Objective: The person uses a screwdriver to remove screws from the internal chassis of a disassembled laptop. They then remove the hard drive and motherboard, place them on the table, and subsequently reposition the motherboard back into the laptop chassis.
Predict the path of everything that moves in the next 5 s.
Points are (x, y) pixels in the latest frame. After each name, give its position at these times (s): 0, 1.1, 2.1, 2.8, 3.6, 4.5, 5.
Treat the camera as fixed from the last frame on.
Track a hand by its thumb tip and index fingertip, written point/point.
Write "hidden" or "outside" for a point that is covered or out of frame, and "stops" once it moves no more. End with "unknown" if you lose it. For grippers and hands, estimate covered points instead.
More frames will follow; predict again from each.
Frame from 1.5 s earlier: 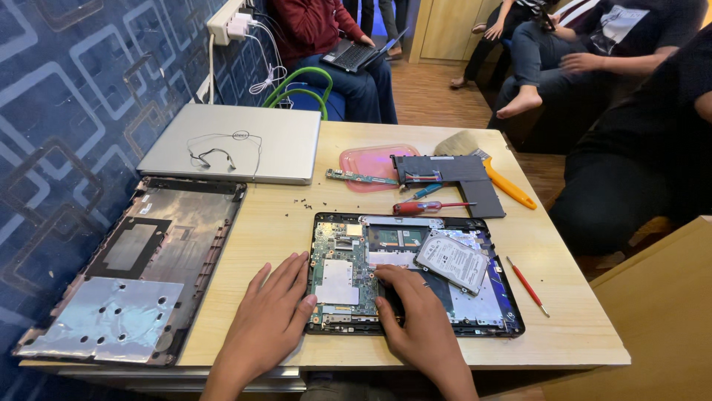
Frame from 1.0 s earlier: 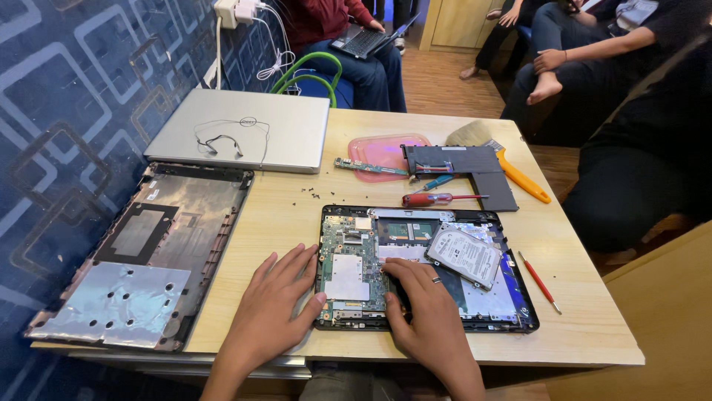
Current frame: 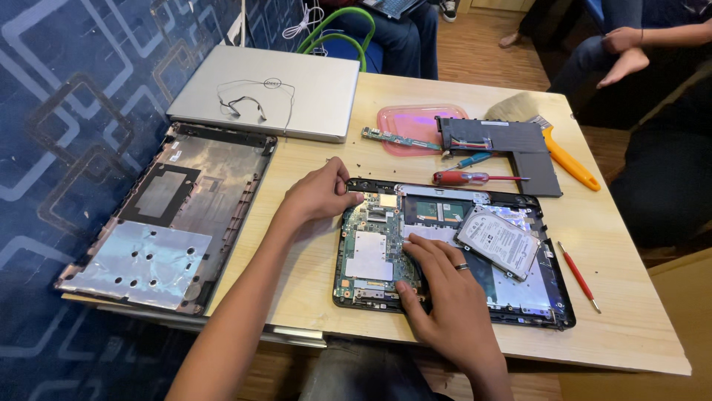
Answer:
left hand: (362, 197)/(342, 187) (365, 196)/(352, 181) (350, 199)/(351, 183) (348, 229)/(352, 182) (356, 222)/(353, 182) (356, 222)/(349, 185) (381, 217)/(356, 187)
right hand: (401, 284)/(405, 248) (413, 232)/(397, 218) (377, 228)/(391, 205) (373, 233)/(385, 196) (385, 211)/(391, 186) (383, 208)/(392, 187) (380, 217)/(392, 188)

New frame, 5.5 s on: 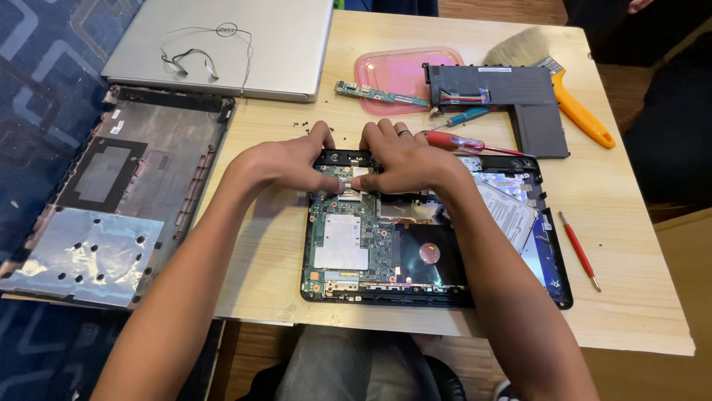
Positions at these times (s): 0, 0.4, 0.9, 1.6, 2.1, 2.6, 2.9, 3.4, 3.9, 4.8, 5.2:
silver laptop hard drive: (506, 216) (506, 216) (506, 216) (506, 216) (506, 216) (485, 215) (479, 241) (445, 254) (443, 254) (437, 256) (438, 257)
left hand: (342, 193)/(322, 155) (352, 185)/(332, 151) (341, 191)/(330, 152) (289, 144)/(285, 137) (285, 145)/(283, 146) (279, 142)/(277, 145) (287, 143)/(286, 144) (334, 169)/(327, 163) (394, 246)/(382, 205) (395, 240)/(385, 206) (389, 228)/(384, 203)
right hand: (356, 186)/(371, 154) (355, 186)/(369, 152) (352, 192)/(368, 153) (431, 111)/(425, 83) (570, 244)/(586, 227) (482, 257)/(500, 180) (494, 281)/(481, 209) (454, 292)/(440, 224) (457, 292)/(437, 223) (449, 295)/(427, 226) (446, 294)/(434, 226)

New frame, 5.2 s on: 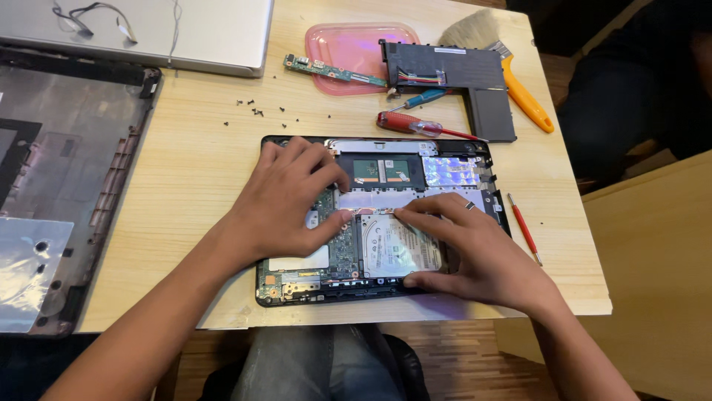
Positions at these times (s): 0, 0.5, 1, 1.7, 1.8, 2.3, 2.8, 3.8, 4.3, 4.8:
left hand: (349, 217)/(343, 191) (345, 215)/(341, 189) (342, 215)/(340, 191) (342, 210)/(340, 188) (333, 197)/(331, 179) (284, 150)/(281, 150) (285, 153)/(283, 149) (281, 151)/(283, 144) (276, 157)/(256, 167) (274, 154)/(262, 160)
right hand: (408, 282)/(396, 213) (440, 273)/(432, 212) (448, 281)/(436, 208) (457, 286)/(449, 208) (457, 284)/(444, 207) (450, 292)/(441, 219) (452, 303)/(439, 222) (455, 280)/(442, 213) (446, 279)/(446, 201) (445, 277)/(459, 208)

